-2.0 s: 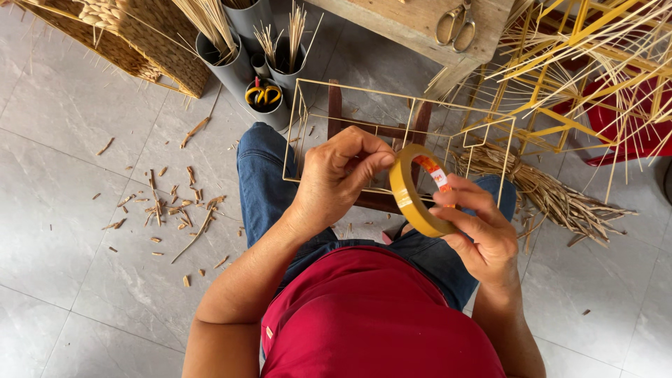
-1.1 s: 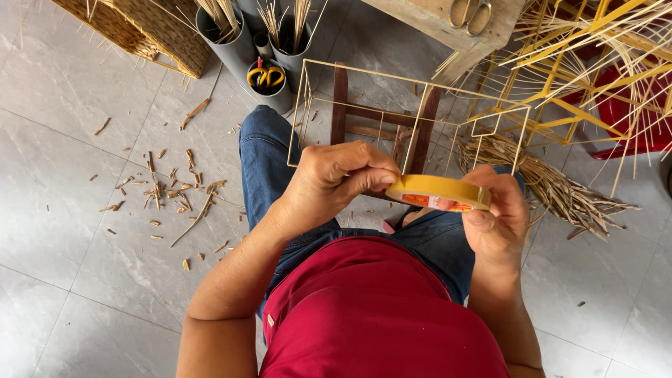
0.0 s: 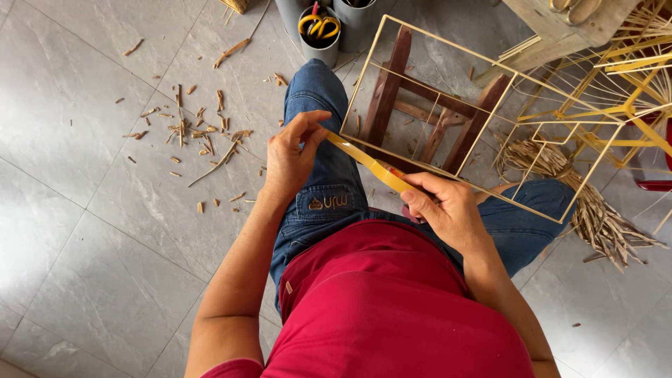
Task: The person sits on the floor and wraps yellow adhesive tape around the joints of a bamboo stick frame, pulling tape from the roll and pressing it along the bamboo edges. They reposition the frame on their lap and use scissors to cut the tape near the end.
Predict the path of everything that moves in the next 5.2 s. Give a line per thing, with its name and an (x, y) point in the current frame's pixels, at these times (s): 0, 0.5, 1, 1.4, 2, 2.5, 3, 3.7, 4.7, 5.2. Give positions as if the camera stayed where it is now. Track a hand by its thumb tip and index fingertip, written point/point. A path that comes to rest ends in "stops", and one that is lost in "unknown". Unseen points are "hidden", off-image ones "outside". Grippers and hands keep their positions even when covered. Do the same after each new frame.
roll of yellow adhesive tape: (397, 183) (408, 176) (478, 200) (593, 232) (580, 222) (583, 216) (581, 226) (581, 226) (541, 219) (547, 227)
box-shaped bamboo stick frame: (475, 124) (475, 123) (476, 120) (472, 119) (458, 118) (473, 121) (476, 121) (460, 122) (437, 113) (446, 110)
left hand: (323, 131)/(326, 116) (340, 125)/(343, 121) (336, 134)/(341, 132) (323, 131)/(326, 134) (323, 131)/(325, 132) (331, 135)/(333, 129) (388, 156)/(386, 150) (414, 171)/(420, 167) (504, 210)/(507, 205) (556, 219)/(550, 210)
right hand: (406, 194)/(400, 182) (416, 184)/(410, 172) (509, 203)/(493, 193) (571, 242)/(587, 238) (543, 225)/(556, 223) (553, 215)/(561, 205) (387, 155)/(388, 147) (440, 176)/(438, 159) (516, 228)/(540, 222) (534, 228)/(548, 223)

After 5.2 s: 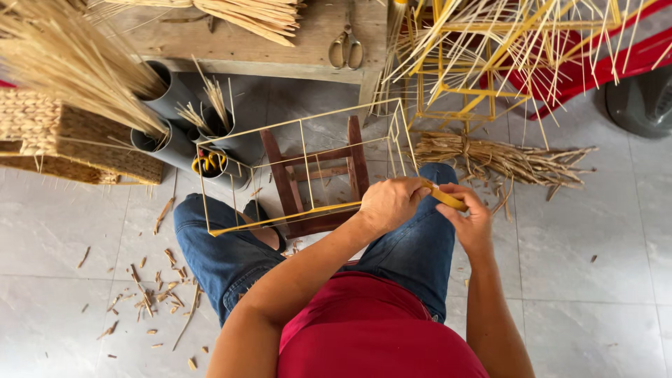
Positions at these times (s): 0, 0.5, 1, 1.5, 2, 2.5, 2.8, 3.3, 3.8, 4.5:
roll of yellow adhesive tape: (445, 197) (388, 218) (279, 248) (289, 251) (401, 277) (482, 290) (470, 281) (440, 283) (450, 305) (450, 305)
box-shaped bamboo stick frame: (307, 165) (357, 186) (332, 194) (346, 178) (342, 179) (343, 197) (341, 197) (348, 191) (345, 174) (348, 175)
left hand: (430, 189)/(426, 185) (348, 209)/(350, 225) (222, 232)/(248, 242) (249, 232)/(245, 231) (265, 250)/(264, 240) (251, 250)/(250, 239) (251, 250)/(248, 240) (270, 260)/(271, 249) (323, 256)/(327, 249) (257, 229)/(257, 224)
right hand: (438, 204)/(445, 194) (392, 234)/(408, 221) (305, 268)/(304, 251) (307, 271)/(325, 246) (427, 296)/(429, 264) (470, 294)/(491, 287) (456, 281)/(478, 280) (442, 281)/(441, 269) (341, 255)/(349, 253) (380, 247)/(367, 230)

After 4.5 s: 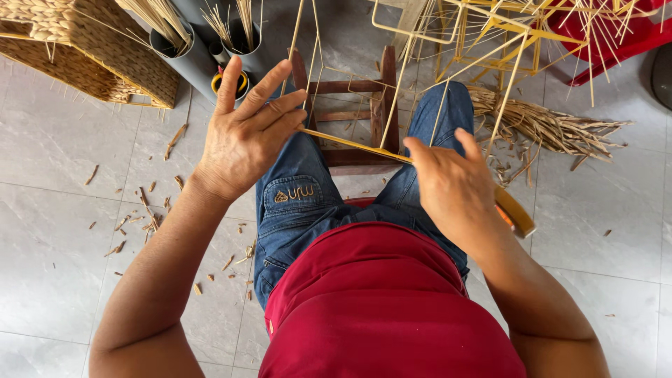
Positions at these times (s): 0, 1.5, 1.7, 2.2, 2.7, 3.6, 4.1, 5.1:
roll of yellow adhesive tape: (510, 212) (454, 179) (407, 151) (328, 155) (325, 143) (541, 154) (526, 149) (525, 148)
box-shaped bamboo stick frame: (401, 73) (349, 80) (311, 67) (385, 85) (378, 69) stops
left hand: (294, 125)/(295, 119) (448, 184)/(435, 175) (372, 142)/(361, 157) (262, 117)/(271, 141) (277, 134)/(281, 131) (249, 135)/(251, 129) stops
right hand: (422, 161)/(411, 141) (430, 186)/(425, 159) (399, 160)/(396, 151) (336, 166)/(355, 155) (346, 169)/(340, 132) (535, 151)/(547, 162) (510, 145)/(524, 156) (519, 147)/(528, 156)

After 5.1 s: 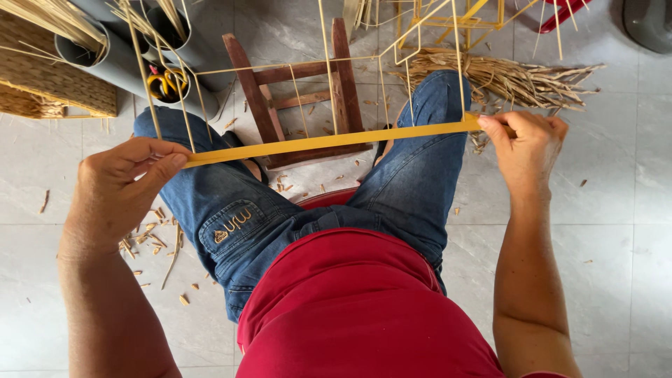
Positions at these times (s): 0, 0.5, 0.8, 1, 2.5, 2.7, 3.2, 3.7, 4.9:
roll of yellow adhesive tape: (489, 124) (482, 121) (482, 123) hidden (467, 138) (467, 138) (467, 138) (460, 142) (432, 139)
box-shaped bamboo stick frame: (307, 65) (307, 65) (310, 62) (306, 63) (315, 63) (328, 77) (310, 71) (305, 74) (330, 87)
left hand: (179, 158)/(180, 151) (181, 157)/(180, 148) (182, 150)/(173, 121) (200, 150)/(193, 134) (372, 114)/(374, 104) (364, 135)/(372, 120) (340, 150)/(334, 133) (354, 136)/(358, 136) (392, 103)/(370, 131)
right hand: (483, 122)/(494, 130) (476, 120)/(487, 128) (472, 117)/(482, 107) (430, 116)/(426, 103) (368, 118)/(365, 93) (368, 130)/(365, 122) (367, 135)/(370, 128) (460, 128)/(472, 111) (449, 145)/(451, 132)

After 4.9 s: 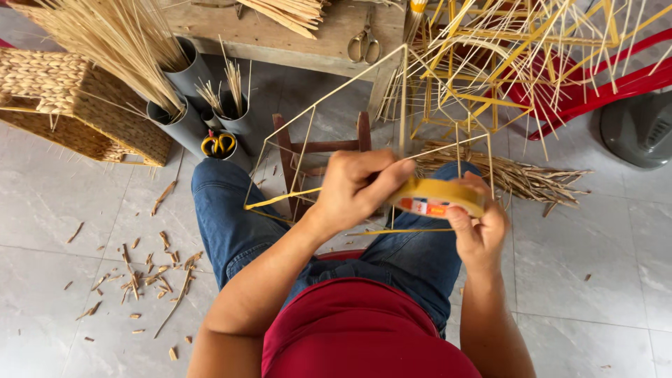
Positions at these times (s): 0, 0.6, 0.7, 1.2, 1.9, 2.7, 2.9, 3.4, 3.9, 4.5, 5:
roll of yellow adhesive tape: (438, 200) (321, 209) (326, 207) (418, 206) (505, 210) (429, 195) stops
box-shaped bamboo stick frame: (368, 147) (356, 139) (359, 131) (358, 126) (360, 139) (363, 131) stops
left hand: (409, 165)/(390, 186) (272, 200)/(271, 199) (275, 203)/(266, 193) (284, 199)/(286, 194) (273, 207)/(273, 199) (283, 198)/(283, 183) (284, 199)/(282, 181) (286, 196)/(281, 188) (290, 194)/(288, 185) (298, 194)/(293, 175) (315, 190)/(300, 190)
right hand: (452, 207)/(453, 199) (336, 216)/(352, 202) (340, 216)/(358, 200) (473, 229)/(452, 201) (497, 210)/(513, 208) (373, 215)/(372, 201) (359, 203)/(364, 190) (361, 191)/(366, 188) (362, 189)/(368, 188) (367, 192)/(363, 175) (337, 191)/(333, 180)

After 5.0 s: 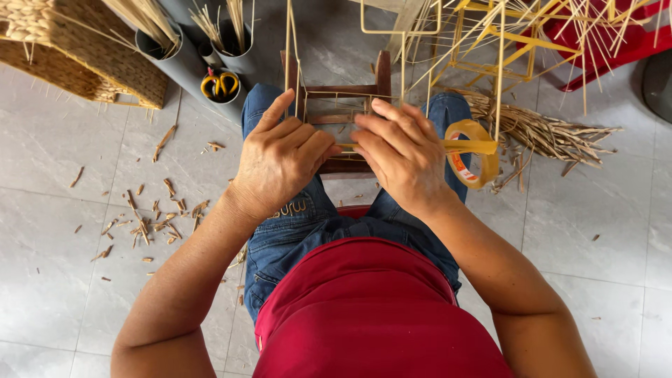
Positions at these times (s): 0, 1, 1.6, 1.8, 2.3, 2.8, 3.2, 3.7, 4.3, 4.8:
roll of yellow adhesive tape: (470, 153) (470, 153) (466, 151) (461, 158) (503, 208) (486, 232) (413, 213) (396, 225) (524, 183) (519, 168)
box-shaped bamboo stick frame: (395, 73) (391, 75) (372, 89) (364, 94) (354, 82) (372, 96) (405, 89) (379, 92) (382, 99) (374, 90)
left hand: (336, 144)/(319, 144) (395, 156)/(406, 126) (460, 166)/(463, 158) (459, 180)/(449, 163) (389, 193)/(410, 180) (382, 212)/(410, 211) (340, 183)/(374, 167) (336, 208)/(342, 187) (336, 196)/(330, 191) (327, 190)/(324, 186)
right hand: (359, 145)/(356, 133) (499, 157)/(514, 136) (456, 178)/(457, 173) (446, 182)/(450, 172) (452, 213)/(478, 199) (440, 236)/(466, 210) (381, 230)/(413, 208) (380, 264)/(399, 228) (493, 215)/(521, 194) (476, 189)/(502, 169)

